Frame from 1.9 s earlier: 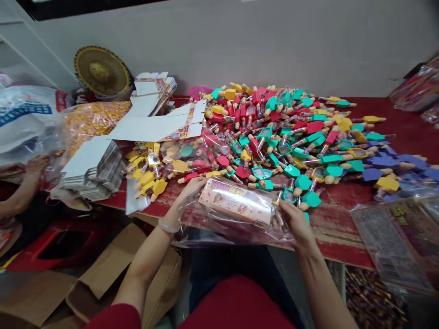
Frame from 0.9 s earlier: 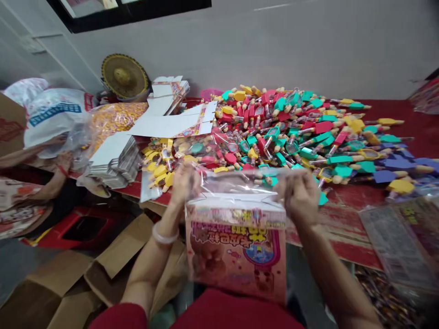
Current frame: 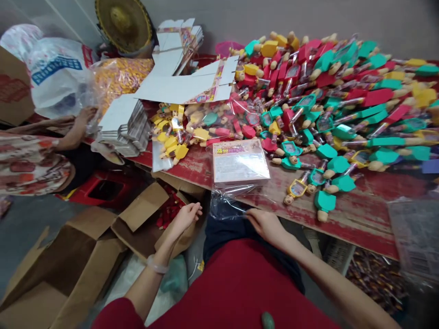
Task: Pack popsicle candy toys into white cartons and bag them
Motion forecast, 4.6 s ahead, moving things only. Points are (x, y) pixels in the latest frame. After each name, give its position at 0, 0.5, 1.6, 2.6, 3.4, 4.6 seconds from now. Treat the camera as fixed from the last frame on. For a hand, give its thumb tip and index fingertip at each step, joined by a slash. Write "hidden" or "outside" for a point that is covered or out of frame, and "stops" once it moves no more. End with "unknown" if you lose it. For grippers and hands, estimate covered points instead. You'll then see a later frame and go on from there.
pink printed filled carton: (239, 163) (239, 163) (239, 163) (244, 171) (249, 169) outside
clear plastic bag: (237, 178) (240, 178) (238, 179) (243, 176) (248, 168) outside
left hand: (215, 203)/(215, 212) (219, 205)/(223, 218) (205, 197)/(198, 185) (216, 183)/(217, 189) (242, 179)/(238, 172) (273, 188)/(272, 181)
right hand: (260, 219)/(257, 220) (223, 217)/(224, 217) (326, 266)/(322, 258) (293, 182)/(289, 191) unknown

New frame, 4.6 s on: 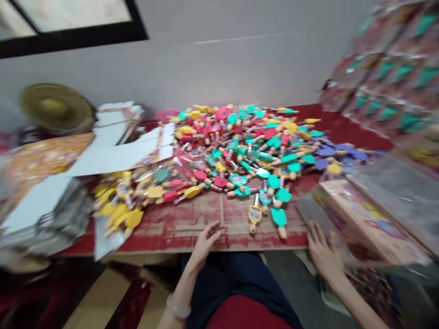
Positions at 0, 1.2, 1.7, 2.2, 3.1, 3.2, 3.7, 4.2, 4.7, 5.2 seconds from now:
white folding display carton: (127, 154) (214, 173) (183, 186) (180, 199) (195, 197) (193, 196) (186, 195) (203, 188) (205, 193) (204, 196)
left hand: (232, 230)/(232, 221) (247, 232)/(255, 215) (203, 210)/(209, 203) (187, 222)/(192, 222) (214, 214)/(216, 211) (216, 204)/(217, 200) (216, 191)/(214, 185) (160, 200)/(153, 172) (191, 192)/(180, 165) (182, 190)/(181, 170)
right hand: (321, 243)/(311, 222) (244, 196)/(241, 188) (246, 209)/(229, 196) (241, 207)/(231, 197) unknown

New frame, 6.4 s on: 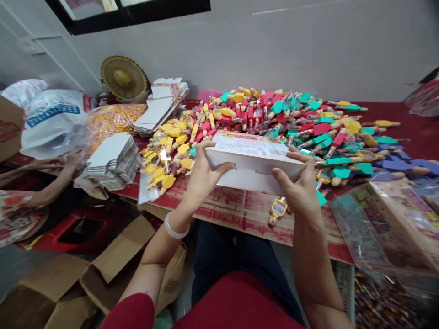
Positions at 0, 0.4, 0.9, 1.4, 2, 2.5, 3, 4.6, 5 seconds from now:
white folding display carton: (250, 161) (229, 146) (230, 164) (220, 139) stops
pink and white cardboard insert: (110, 149) (110, 149) (110, 149) (110, 149) (103, 148) (93, 150) (194, 198) (225, 175) (225, 181)
left hand: (246, 163)/(226, 142) (263, 197)/(260, 194) (257, 203)/(259, 194) (191, 170)/(194, 170) (128, 158)/(127, 160) (130, 157)/(128, 158) (188, 227)/(195, 225) (221, 183)/(215, 176) (217, 177)/(214, 177)
right hand: (286, 168)/(299, 154) (276, 187)/(277, 182) (266, 201)/(266, 195) (247, 216)/(247, 207) (245, 217)/(245, 210) (247, 217)/(245, 211) (225, 192)/(224, 190) (261, 176)/(256, 179) (256, 175)/(258, 173)

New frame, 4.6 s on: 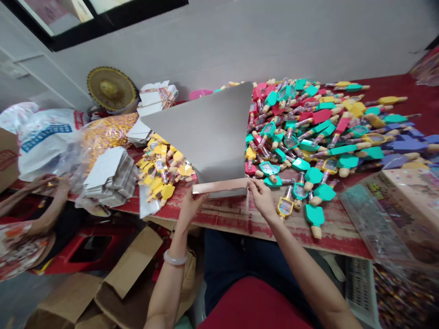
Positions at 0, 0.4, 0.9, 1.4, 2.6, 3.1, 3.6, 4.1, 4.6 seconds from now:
white folding display carton: (213, 142) (213, 142) (217, 142) (218, 142) hidden (215, 137) (215, 142) (216, 149) (208, 151)
pink and white cardboard insert: (221, 186) (224, 188) (226, 187) (234, 187) hidden (213, 199) (216, 197) (221, 193) (221, 193)
yellow popsicle candy toy: (285, 207) (285, 207) (285, 207) (285, 207) (226, 190) (219, 187) (213, 184) (206, 182) (200, 186)
left hand: (220, 190)/(213, 183) (216, 182)/(213, 182) (216, 177)/(215, 180) (235, 183)/(235, 180) unknown
right hand: (261, 179)/(257, 181) (256, 176)/(259, 173) (252, 177)/(254, 169) unknown

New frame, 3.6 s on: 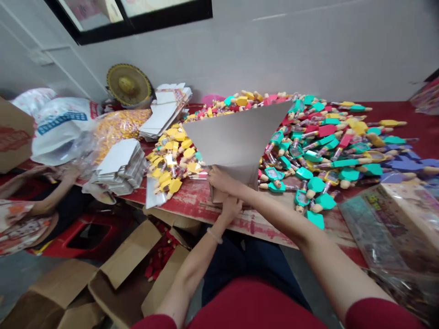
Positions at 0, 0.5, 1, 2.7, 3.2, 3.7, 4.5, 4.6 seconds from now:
white folding display carton: (232, 142) (231, 148) (223, 151) (233, 141) (232, 143) (234, 146) (234, 135) (234, 138)
pink and white cardboard insert: (229, 194) (241, 189) stops
yellow popsicle candy toy: (220, 181) (216, 178) (211, 180) (223, 177) (221, 180) (222, 181) (223, 184) (225, 186)
yellow popsicle candy toy: hidden hidden (257, 157) (224, 182) (222, 187) (224, 188) hidden hidden
yellow popsicle candy toy: hidden hidden hidden hidden (333, 176) (309, 169) (224, 205) (228, 204)
right hand: (222, 179)/(221, 183) (246, 178)/(244, 168) (263, 163)/(269, 162) (242, 185)/(236, 181) (337, 179)/(344, 178) (305, 183)/(313, 180) (238, 211)/(234, 203) (238, 210)/(234, 202)

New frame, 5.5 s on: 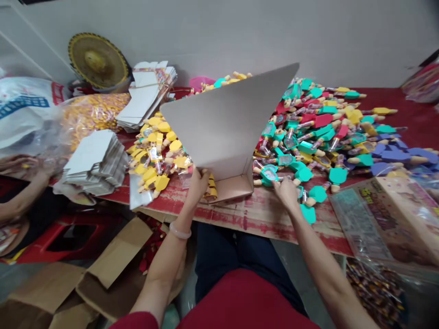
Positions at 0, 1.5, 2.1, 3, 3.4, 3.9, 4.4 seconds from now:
green popsicle candy toy: (296, 192) (217, 176) (220, 174) (215, 179) stops
green popsicle candy toy: (269, 174) (269, 174) (273, 173) (218, 185) stops
green popsicle candy toy: (268, 182) (268, 182) hidden hidden (267, 176) (278, 194) (222, 187)
right hand: (284, 180)/(288, 180) (255, 170)/(250, 160) (285, 175)/(286, 169) (251, 176)/(247, 164) (288, 178)/(283, 172) (300, 196)/(286, 184) (245, 193)/(242, 197)

